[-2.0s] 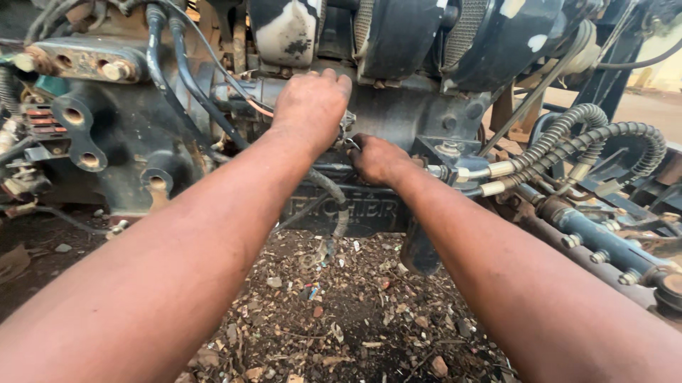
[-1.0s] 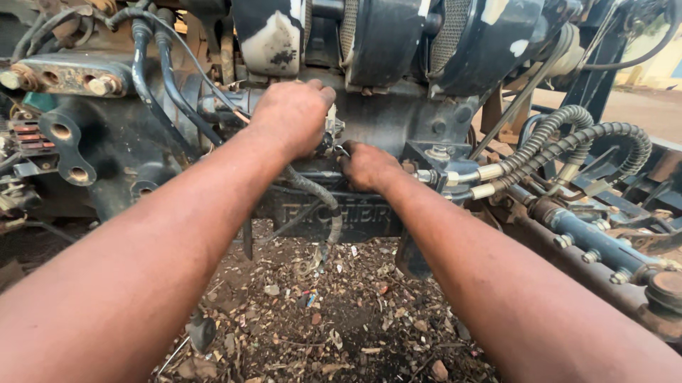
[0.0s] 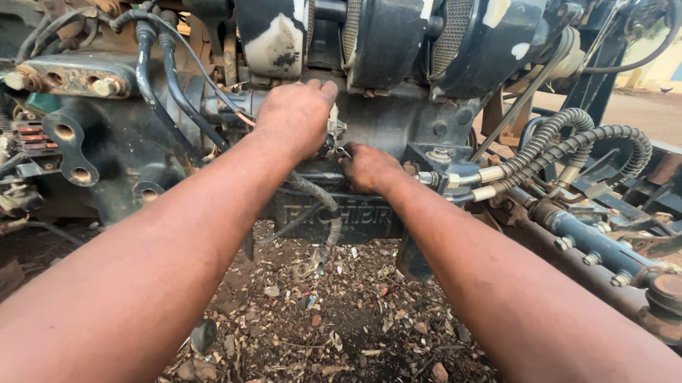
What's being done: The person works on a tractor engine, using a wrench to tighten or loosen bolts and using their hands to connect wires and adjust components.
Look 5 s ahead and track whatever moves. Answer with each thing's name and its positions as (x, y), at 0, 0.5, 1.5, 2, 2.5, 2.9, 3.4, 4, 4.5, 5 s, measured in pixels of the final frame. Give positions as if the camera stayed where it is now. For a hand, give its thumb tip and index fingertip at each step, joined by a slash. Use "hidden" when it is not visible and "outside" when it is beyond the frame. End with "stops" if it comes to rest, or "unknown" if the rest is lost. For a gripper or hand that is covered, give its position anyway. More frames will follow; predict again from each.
left hand: (314, 119)/(322, 99) (315, 120)/(323, 101) (316, 122)/(318, 110) (314, 125)/(319, 115) (314, 124)/(320, 108) (315, 122)/(325, 105) (316, 125)/(316, 109) (322, 122)/(320, 110) (316, 124)/(322, 111) (314, 119)/(325, 102)

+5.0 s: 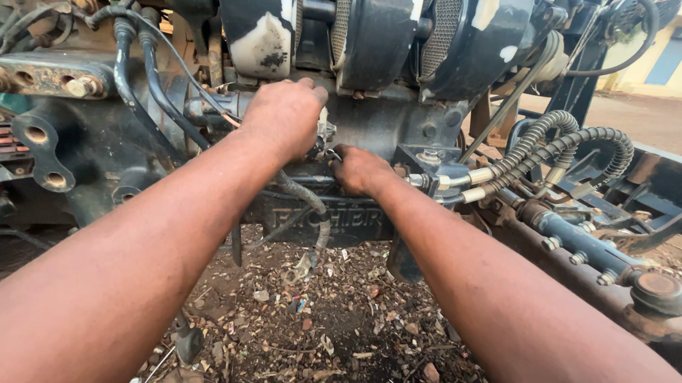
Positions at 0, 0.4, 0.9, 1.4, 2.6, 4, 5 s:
silver ring wrench: (335, 155) (334, 156) (361, 189) (371, 184) (360, 186) (348, 191) (319, 182)
left hand: (303, 121)/(313, 104) (303, 122)/(310, 109) (318, 116)/(303, 106) (319, 117)/(305, 105) (319, 111)/(302, 97) (315, 104)/(303, 98) (316, 105)/(306, 104)
right hand: (332, 164)/(338, 153) (331, 165)/(337, 155) (326, 139)/(341, 115) (328, 101)/(338, 67) (329, 130)/(325, 120) (324, 137)/(331, 131) (311, 164)/(319, 133)

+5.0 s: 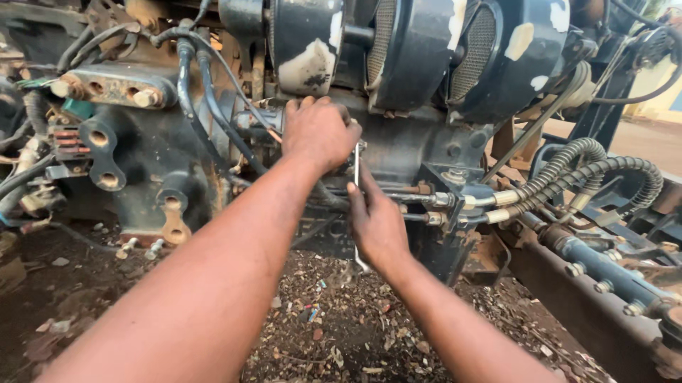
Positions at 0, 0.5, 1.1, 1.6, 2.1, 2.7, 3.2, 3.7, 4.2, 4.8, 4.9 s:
silver ring wrench: (357, 202) (368, 194) (373, 198) (398, 196) (379, 265) (395, 304) (354, 375) outside outside outside outside
corrugated battery cable with terminal clamp: (336, 201) (336, 201) (336, 201) (336, 201) (336, 201) (331, 209) (335, 224) (325, 207) (323, 204) (320, 208) (320, 208)
left hand: (357, 129)/(346, 127) (359, 130)/(346, 124) (355, 129)/(341, 129) (356, 121)/(341, 122) (357, 123)/(351, 124) (346, 282)/(332, 272) (322, 299)/(331, 310) (313, 298)/(322, 298) (322, 315)/(325, 303) (313, 313)/(315, 305) (309, 309)/(312, 301)
right hand: (351, 185)/(360, 156) (362, 197)/(367, 163) (363, 193)/(360, 173) (395, 194)/(386, 189) (362, 240)/(361, 251) (387, 298)/(378, 301) (338, 304)/(332, 314) (333, 304)/(324, 314) (335, 311)/(324, 322) (321, 314)/(310, 328) (319, 314)/(310, 330)

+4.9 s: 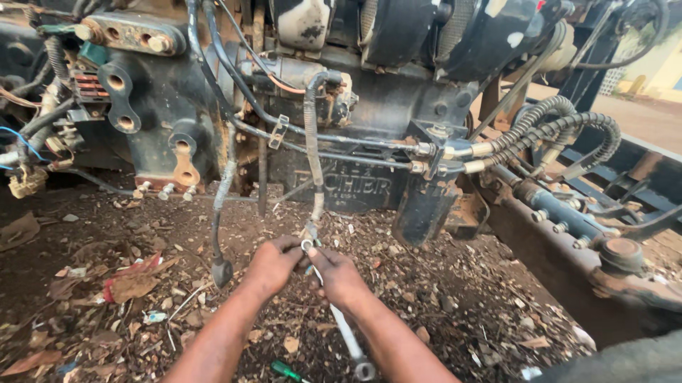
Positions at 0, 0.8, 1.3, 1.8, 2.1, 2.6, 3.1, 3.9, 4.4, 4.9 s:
silver ring wrench: (336, 311) (346, 308) (341, 258) (346, 280) (361, 257) (347, 288) (329, 301) (380, 277) (346, 300) (351, 281)
left hand: (303, 249)/(306, 244) (304, 248)/(308, 245) (305, 249)/(308, 250) (300, 243)/(294, 241) (323, 260)/(317, 249) (310, 253)/(315, 241) (300, 241)/(305, 244) (316, 235)/(328, 259) (319, 235)/(324, 254) (324, 231)/(323, 246)
right hand: (312, 250)/(303, 265) (318, 248)/(311, 265) (315, 253)/(318, 264) (325, 274)/(335, 267) (367, 243)/(360, 249) (349, 267)/(335, 271) (326, 279)/(316, 287) (374, 279)/(369, 263) (340, 294)/(335, 300) (349, 272)/(348, 280)

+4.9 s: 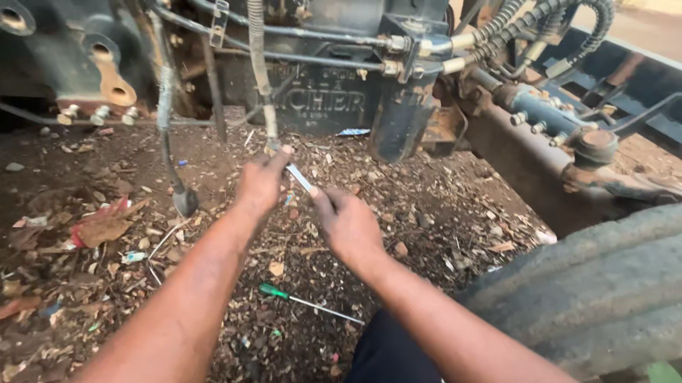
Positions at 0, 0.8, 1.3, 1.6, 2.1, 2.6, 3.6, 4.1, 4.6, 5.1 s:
silver ring wrench: (320, 198) (348, 182) (300, 235) (278, 244) (329, 206) (336, 191) (289, 245) (332, 194) (414, 191) hidden
corrugated battery cable with terminal clamp: (259, 64) (262, 49) (263, 53) (266, 53) (272, 59) (267, 57) (264, 55) (268, 54) (263, 51) (263, 51)
left hand: (289, 149)/(290, 166) (289, 153)/(294, 173) (286, 154)/(290, 172) (287, 155)/(292, 175) (288, 157)/(289, 182) (289, 160)/(293, 184) (286, 161)/(290, 182) (287, 164)/(291, 183) (207, 187)/(210, 190) outside
right hand: (316, 188)/(317, 198) (333, 180)/(341, 181) (294, 205)/(285, 230) (290, 208)/(273, 233) (317, 195)/(320, 211) (322, 189)/(328, 188) (289, 211)/(274, 235) (318, 192)/(323, 198) (409, 194)/(416, 188) (393, 195)/(403, 189)

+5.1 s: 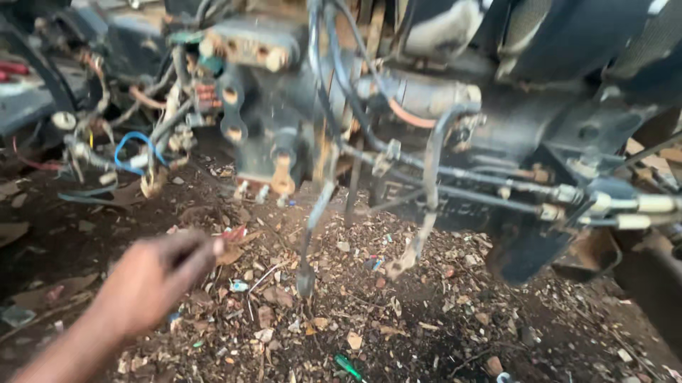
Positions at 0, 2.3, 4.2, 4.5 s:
left hand: (215, 250)/(210, 242) outside (324, 125)/(327, 79) (297, 213)/(298, 167)
right hand: (543, 339)/(553, 330) (362, 246)/(373, 245) (341, 219)/(337, 238) (332, 215)/(328, 232)

